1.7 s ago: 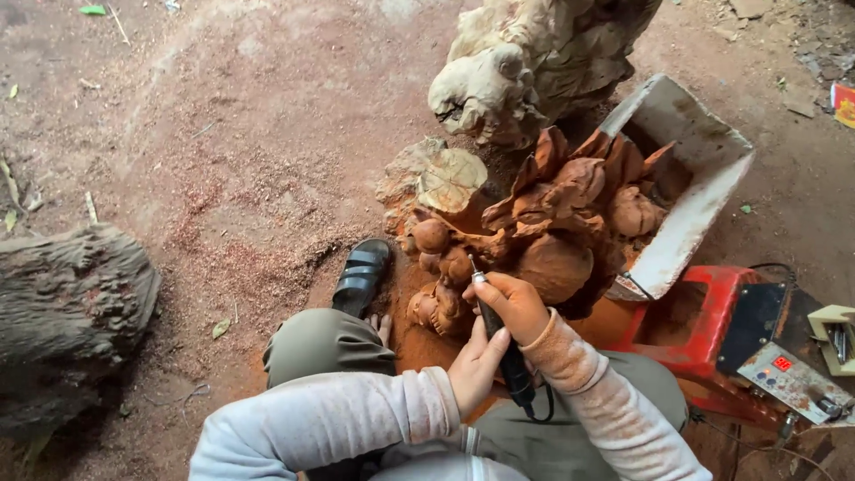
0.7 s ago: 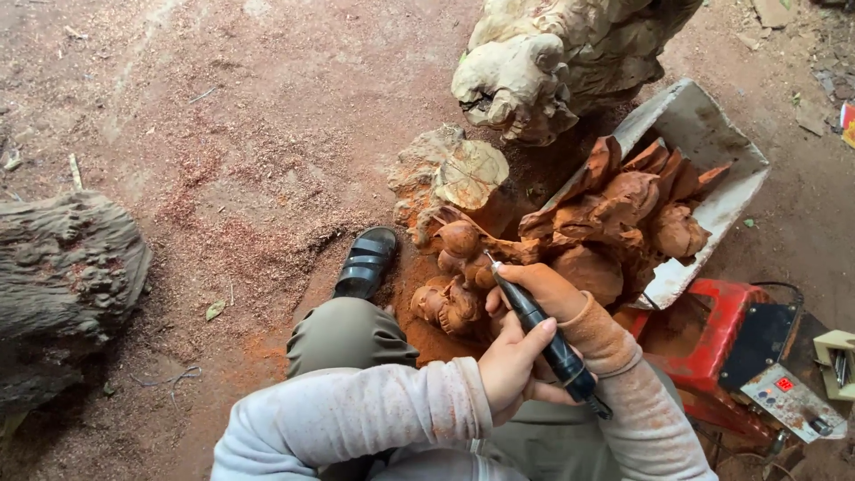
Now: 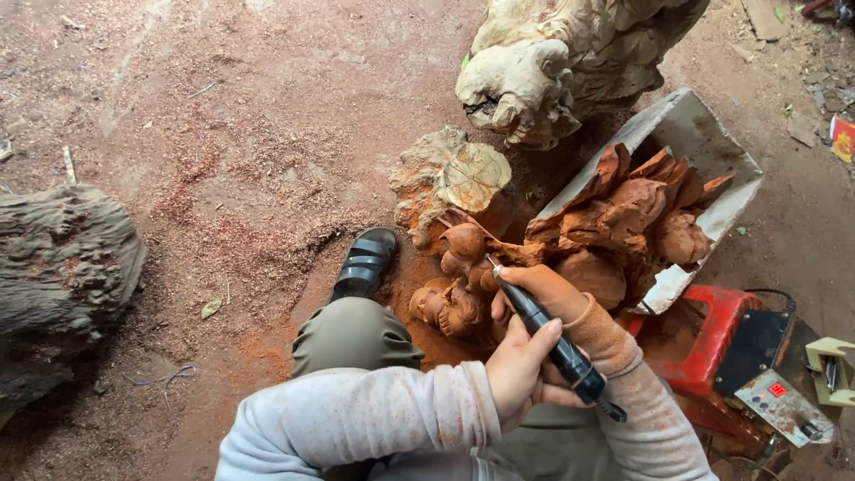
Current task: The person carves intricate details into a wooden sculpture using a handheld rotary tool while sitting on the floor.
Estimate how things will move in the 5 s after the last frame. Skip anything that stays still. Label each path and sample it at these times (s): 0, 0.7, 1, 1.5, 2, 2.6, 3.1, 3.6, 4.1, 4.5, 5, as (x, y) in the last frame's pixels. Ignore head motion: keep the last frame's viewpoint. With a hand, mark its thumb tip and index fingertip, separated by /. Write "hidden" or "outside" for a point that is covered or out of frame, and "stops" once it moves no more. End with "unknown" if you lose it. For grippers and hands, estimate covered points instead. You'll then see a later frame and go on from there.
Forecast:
left hand: (554, 324)/(557, 311) (556, 327)/(561, 318) (556, 328)/(561, 317) (555, 330)/(553, 321) (553, 333)/(551, 330) (549, 333)/(548, 331) (549, 334)/(547, 329) (547, 331)/(547, 326) (550, 330)/(550, 328) (553, 322)/(554, 322) (551, 325)/(552, 319)
right hand: (504, 271)/(499, 312) (508, 274)/(500, 311) (510, 274)/(499, 308) (517, 267)/(503, 301) (525, 270)/(508, 300) (525, 268)/(504, 293) (523, 268)/(505, 296) (522, 265)/(503, 288) stops

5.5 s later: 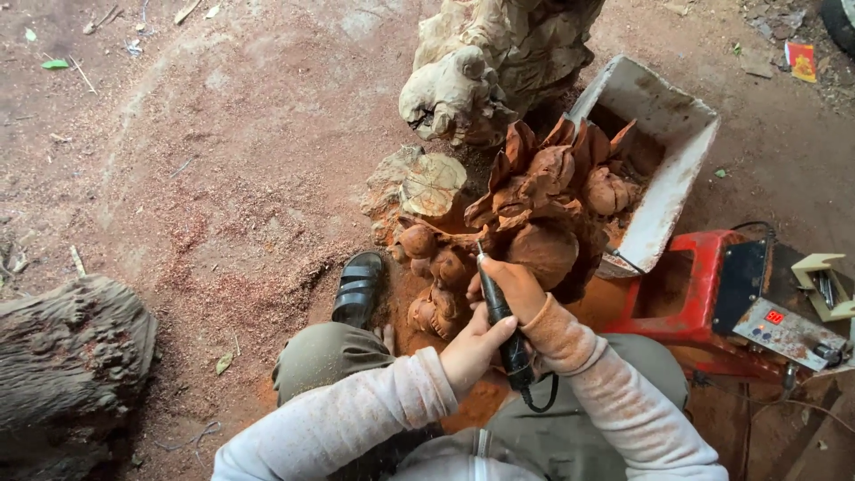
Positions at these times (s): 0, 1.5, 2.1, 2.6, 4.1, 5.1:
black handheld rotary tool: (502, 321) (469, 311) (454, 307) (458, 303) (472, 310) (491, 296)
left hand: (509, 322)/(512, 315) (475, 290)/(483, 305) (464, 290)/(465, 310) (469, 287)/(468, 307) (481, 304)/(484, 306) (504, 298)/(507, 299)
right hand: (487, 261)/(476, 292) (468, 256)/(470, 279) (463, 254)/(463, 281) (465, 250)/(461, 276) (481, 263)/(466, 278) (486, 244)/(488, 266)

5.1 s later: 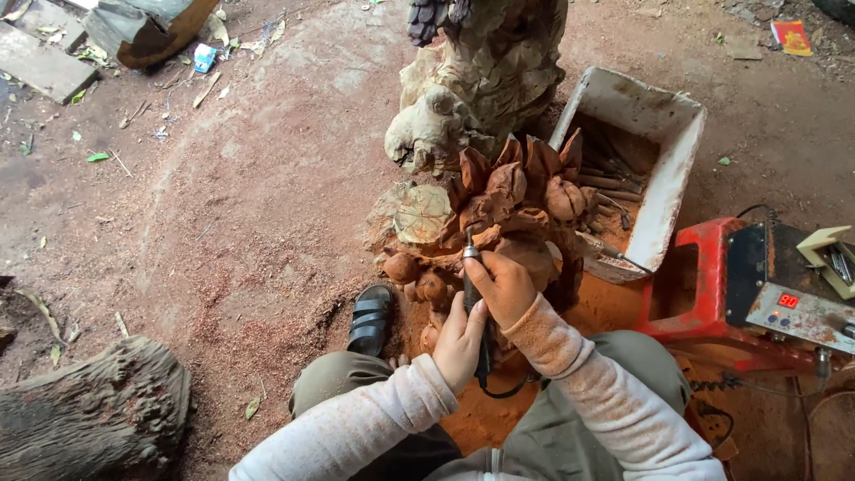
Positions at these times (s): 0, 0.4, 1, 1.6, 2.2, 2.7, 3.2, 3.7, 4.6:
black handheld rotary tool: (474, 307) (475, 309) (475, 308) (477, 305) (479, 308) (461, 312) (453, 312) (454, 313) (445, 314)
left hand: (483, 307)/(491, 309) (480, 305)/(487, 309) (482, 301)/(491, 304) (485, 299)/(491, 305) (484, 301)/(491, 312) (465, 303)/(470, 297) (458, 305)/(463, 294) (472, 315)/(470, 291) (464, 311)/(463, 295)
right hand: (463, 259)/(472, 279) (459, 260)/(470, 280) (460, 256)/(469, 277) (471, 253)/(461, 263) (471, 257)/(458, 272) (463, 257)/(450, 279) (465, 259)/(453, 261) (468, 269)/(449, 273) (454, 261)/(440, 267)

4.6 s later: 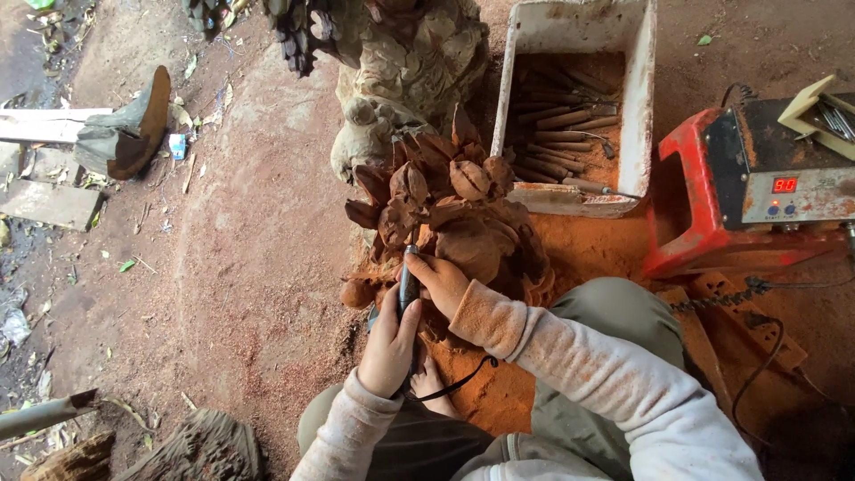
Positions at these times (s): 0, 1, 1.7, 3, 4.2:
black handheld rotary tool: (407, 309) (404, 308) (403, 308) (418, 299) (674, 287)
left hand: (413, 302)/(414, 286) (413, 308)/(403, 280) (413, 309)/(403, 281) (425, 300)/(424, 273) (503, 426)/(510, 400)
right hand: (400, 256)/(400, 264) (412, 257)/(398, 271) (411, 257)/(395, 275) (402, 248)/(398, 266) (683, 225)/(662, 232)

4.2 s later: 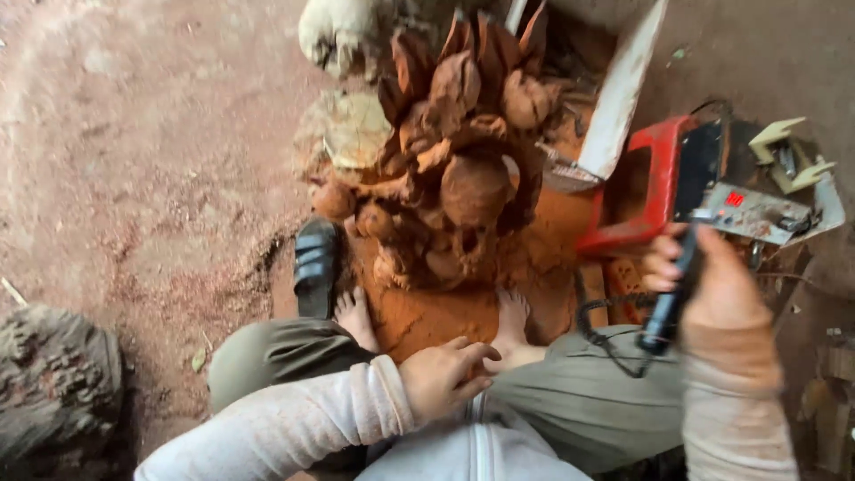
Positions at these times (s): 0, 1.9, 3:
black handheld rotary tool: (676, 282) outside (790, 136)
left hand: (485, 383)/(493, 360) (427, 391)/(433, 363) (360, 291)/(336, 297)
right hand: (705, 228)/(680, 231) outside (779, 133)/(787, 128)

